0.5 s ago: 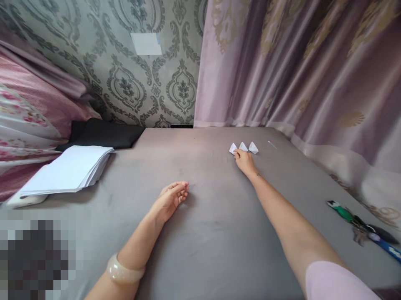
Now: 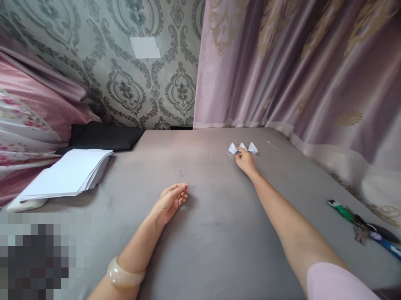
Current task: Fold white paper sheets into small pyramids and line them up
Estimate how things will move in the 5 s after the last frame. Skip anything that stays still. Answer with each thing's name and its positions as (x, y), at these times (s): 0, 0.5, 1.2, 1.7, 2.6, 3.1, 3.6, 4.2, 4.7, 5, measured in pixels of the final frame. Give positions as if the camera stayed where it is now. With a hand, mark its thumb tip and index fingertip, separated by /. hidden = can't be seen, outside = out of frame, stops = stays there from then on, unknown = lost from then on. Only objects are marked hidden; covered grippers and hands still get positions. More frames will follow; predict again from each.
white paper sheet: (68, 172) (68, 172) (68, 172) (68, 172) (68, 172) (62, 172) (67, 171) (167, 184) (188, 199) (190, 196)
left hand: (187, 186)/(187, 187) (187, 188)/(188, 188) (117, 175)/(114, 175) (53, 180)/(57, 175) (78, 193)/(70, 179) (71, 190)/(72, 184) (39, 177)/(44, 171) (186, 204)/(191, 200) (214, 222)/(214, 221) (163, 186)/(173, 187)
right hand: (238, 156)/(236, 149) (221, 179)/(217, 175) (198, 202)/(190, 195) (198, 200)/(190, 194) (195, 201)/(190, 193) (195, 201)/(190, 193) (196, 201)/(191, 192) (198, 201)/(194, 194) (209, 209)/(198, 195) (208, 207)/(202, 200)

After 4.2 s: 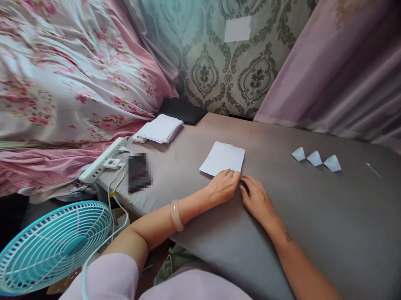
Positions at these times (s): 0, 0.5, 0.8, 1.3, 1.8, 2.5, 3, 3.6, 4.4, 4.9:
white paper sheet: (222, 159) (236, 179) (240, 177) (247, 172) (244, 173) (244, 176) (239, 176) (250, 189) (252, 183) (250, 185)
left hand: (231, 184)/(237, 183) (258, 209)/(256, 209) (222, 158)/(226, 164) (227, 166)/(225, 171) (224, 175)/(224, 169) (236, 185)/(238, 182) (241, 193)/(242, 184) (242, 198)/(244, 189) (244, 210)/(245, 180) (232, 186)/(237, 186)
right hand: (243, 187)/(239, 180) (251, 200)/(244, 182) (251, 197)/(246, 188) (255, 183)/(261, 189) (254, 181)/(264, 179) (259, 187)/(260, 183) (258, 183)/(255, 183) (260, 186)/(263, 191) (257, 182)/(257, 178) (267, 187)/(260, 186)

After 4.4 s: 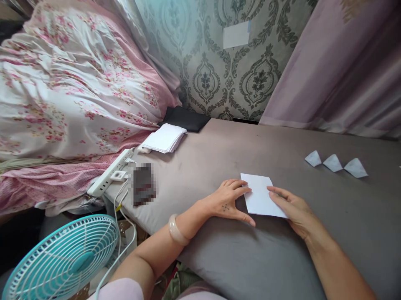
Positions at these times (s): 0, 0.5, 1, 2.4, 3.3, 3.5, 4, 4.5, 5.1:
white paper sheet: (262, 195) (259, 197) (259, 191) (254, 189) (257, 190) (253, 184) (241, 181) stops
left hand: (254, 227)/(254, 191) (240, 198)/(245, 197) (245, 195)/(241, 195) (244, 194)/(249, 191) (239, 193)/(243, 195) (235, 186)/(240, 189) (234, 190)/(237, 192) (233, 192)/(233, 191) (234, 186)/(231, 189)
right hand: (267, 193)/(267, 188) (279, 198)/(271, 197) (270, 199)/(270, 207) (255, 197)/(251, 196) (272, 197)/(270, 176) (275, 197)/(263, 180) (261, 199)/(253, 186) (255, 197)/(254, 197) (255, 190)/(259, 196)

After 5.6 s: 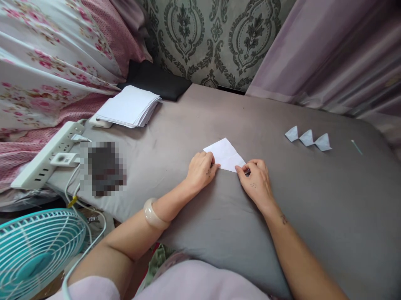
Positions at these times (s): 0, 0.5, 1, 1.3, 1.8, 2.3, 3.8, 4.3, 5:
white paper sheet: (224, 156) (226, 156) (231, 158) (235, 159) (231, 160) (227, 158) (233, 156) stops
left hand: (218, 165)/(214, 165) (218, 166)/(226, 166) (244, 190)/(241, 172) (231, 172)/(230, 162) (215, 163)/(210, 152) (225, 177)/(223, 154) (228, 162)/(228, 160) (226, 161)/(223, 162) (226, 162)/(223, 163)
right hand: (237, 167)/(241, 172) (241, 171)/(243, 174) (257, 163)/(250, 159) (239, 174)/(231, 170) (238, 172)/(234, 164) (242, 169)/(230, 166) (248, 176)/(232, 172) stops

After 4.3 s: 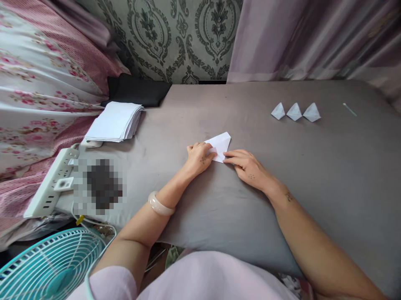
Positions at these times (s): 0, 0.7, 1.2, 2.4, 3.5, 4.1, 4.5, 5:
left hand: (214, 154)/(212, 155) (214, 154)/(212, 156) (214, 154)/(212, 155) (214, 154)/(212, 154) (212, 154)/(219, 153) (209, 149)/(207, 151) (209, 148)/(216, 148) (209, 147)/(215, 147)

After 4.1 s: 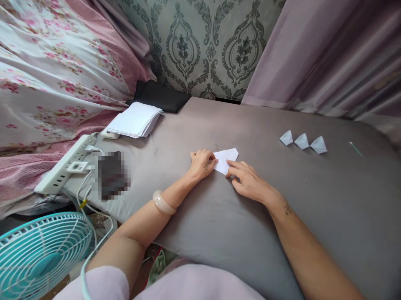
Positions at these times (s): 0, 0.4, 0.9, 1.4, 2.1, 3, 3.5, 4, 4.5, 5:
left hand: (216, 160)/(214, 162) (217, 159)/(223, 160) (217, 159)/(223, 160) (227, 186)/(224, 171) (213, 174)/(206, 161) (217, 158)/(220, 160) (224, 166)/(225, 165) (228, 171)/(231, 169) stops
right hand: (237, 179)/(227, 179) (237, 179)/(227, 180) (237, 180)/(228, 181) (234, 180)/(225, 177) (234, 179)/(225, 179) (237, 168)/(229, 166) (234, 169)/(231, 167) (237, 167)/(232, 167) (246, 161)/(242, 155) (244, 161)/(242, 156)

